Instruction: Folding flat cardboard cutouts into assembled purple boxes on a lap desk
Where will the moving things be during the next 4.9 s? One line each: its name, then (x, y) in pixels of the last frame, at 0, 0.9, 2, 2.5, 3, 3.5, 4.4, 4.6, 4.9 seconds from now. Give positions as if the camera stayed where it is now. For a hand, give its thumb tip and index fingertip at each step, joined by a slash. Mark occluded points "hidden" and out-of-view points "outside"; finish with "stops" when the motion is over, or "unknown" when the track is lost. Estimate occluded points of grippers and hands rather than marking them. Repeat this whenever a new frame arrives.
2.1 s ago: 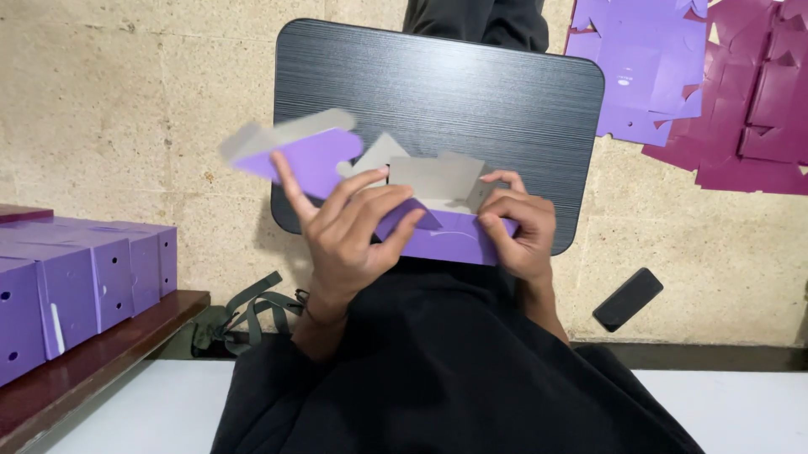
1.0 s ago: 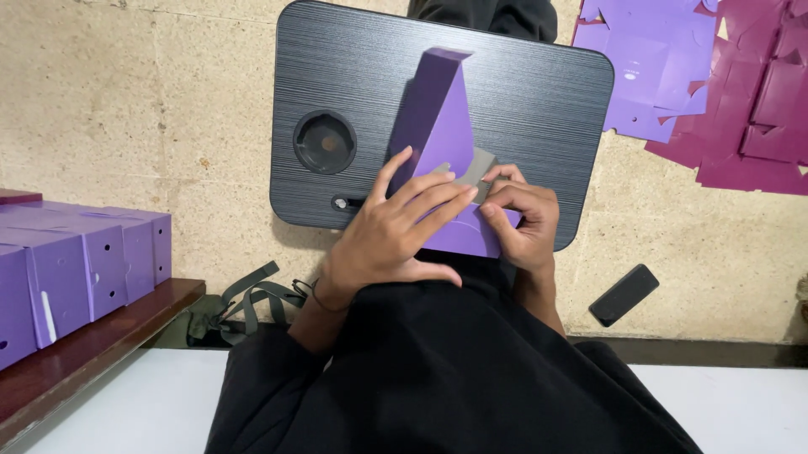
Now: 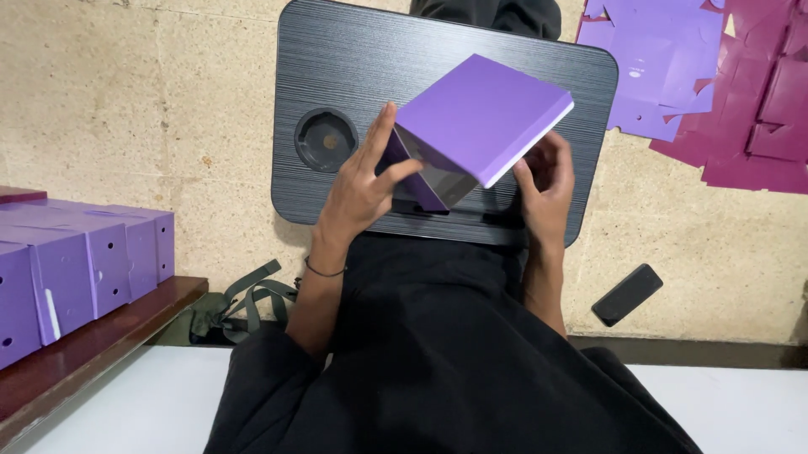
purple cardboard box: (477, 130) (447, 122) (447, 98) (449, 105) (465, 100) (457, 97) (451, 97) stops
left hand: (400, 163)/(424, 163) (382, 126)/(394, 96) (430, 183)/(449, 162) (449, 168)/(435, 170) (442, 165)/(430, 167) (447, 171)/(436, 169) (430, 178)/(430, 179) (418, 174)/(410, 181) (425, 165)/(418, 166)
right hand: (512, 158)/(531, 132) (491, 138)/(497, 107) (494, 171)/(488, 166) (481, 170)/(483, 175) (489, 166)/(496, 170) (475, 165)/(467, 175) (467, 163)/(455, 166) stops

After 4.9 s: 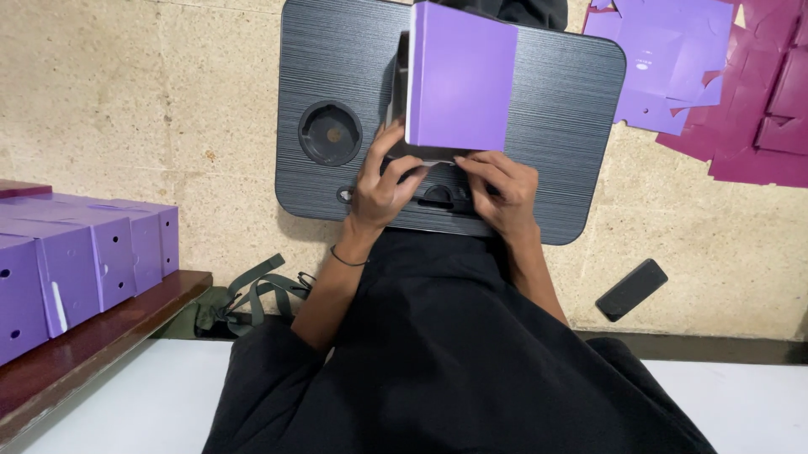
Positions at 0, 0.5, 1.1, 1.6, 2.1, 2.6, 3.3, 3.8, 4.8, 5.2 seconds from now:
purple cardboard box: (454, 88) (455, 92) (467, 137) (478, 135) (503, 78) (489, 47) (469, 105) (470, 111) (446, 87) (429, 86)
left hand: (429, 159)/(421, 160) (463, 182)/(474, 168) (409, 143)/(414, 124) (426, 107)/(426, 91) (406, 125)/(410, 118) (412, 103)/(447, 83) (415, 142)/(410, 155) (417, 148)/(414, 160) (430, 154)/(426, 118) (339, 54)/(339, 32)
right hand: (468, 160)/(456, 164) (472, 171)/(483, 156) (530, 163)/(529, 164) (522, 142)/(547, 97) (536, 135)/(547, 133) (472, 121)/(497, 109) (497, 158)/(497, 168) (494, 161)/(493, 173) (430, 208)/(424, 198) (421, 217)/(416, 208)

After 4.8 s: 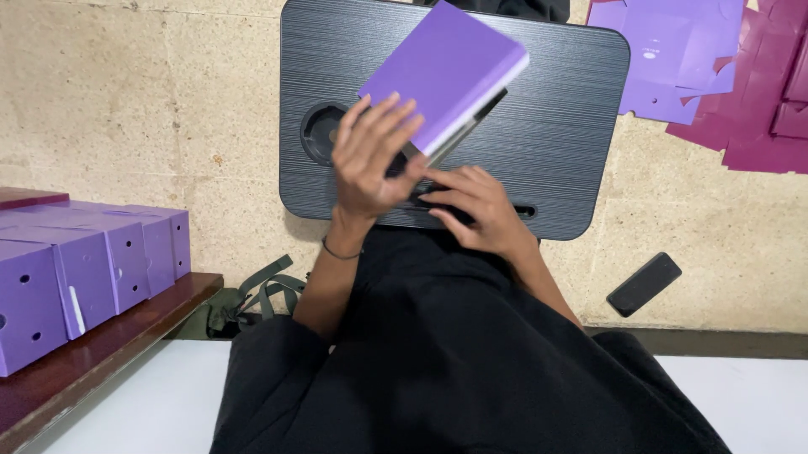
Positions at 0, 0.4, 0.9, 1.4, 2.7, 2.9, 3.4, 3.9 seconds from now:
purple cardboard box: (442, 86) (424, 85) (432, 94) (440, 94) (460, 106) (459, 108) (462, 128) (462, 134)
left hand: (428, 154)/(422, 117) (333, 57)/(333, 35) (333, 48)/(329, 18) (347, 20)/(350, 0) (398, 90)/(383, 38) (401, 82)/(394, 49) (394, 102)/(396, 74) (397, 111)/(398, 83)
right hand: (430, 207)/(424, 197) (421, 216)/(416, 207) (433, 231)/(428, 222) (540, 106)/(544, 59) (539, 88)/(541, 44) (528, 82)/(528, 54) (530, 106)/(533, 72) (526, 114)/(532, 77)

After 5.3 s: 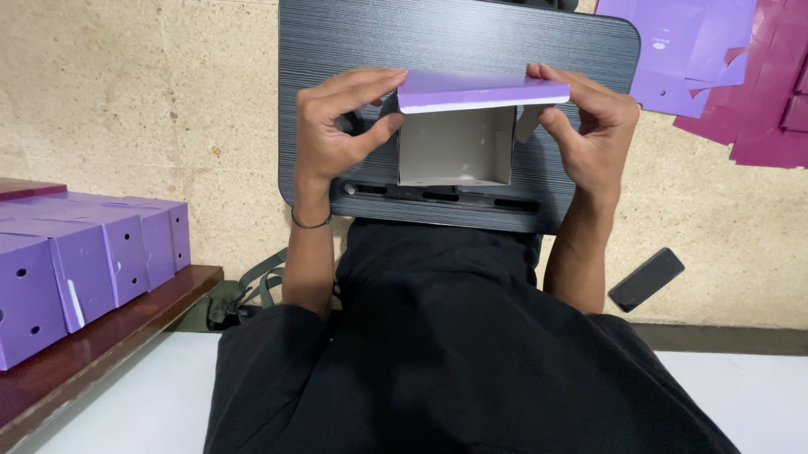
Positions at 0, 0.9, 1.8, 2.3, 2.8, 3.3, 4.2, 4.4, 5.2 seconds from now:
purple cardboard box: (470, 124) (469, 114) (470, 107) (467, 105) (470, 104) (471, 106) (479, 99) (466, 83) outside
left hand: (402, 109)/(400, 81) (404, 122)/(406, 105) (435, 173)/(434, 147) (428, 165)/(433, 159) (426, 166)/(432, 152) (441, 148)/(400, 89) (413, 155)/(368, 92) (442, 159)/(407, 107) outside/(2, 273)
right hand: (537, 107)/(541, 71) (524, 131)/(531, 115) (531, 154)/(529, 125) (516, 150)/(522, 141) (523, 147)/(522, 140) (547, 131)/(553, 95) (511, 167)/(557, 107) (487, 167)/(543, 114) (442, 161)/(468, 120)

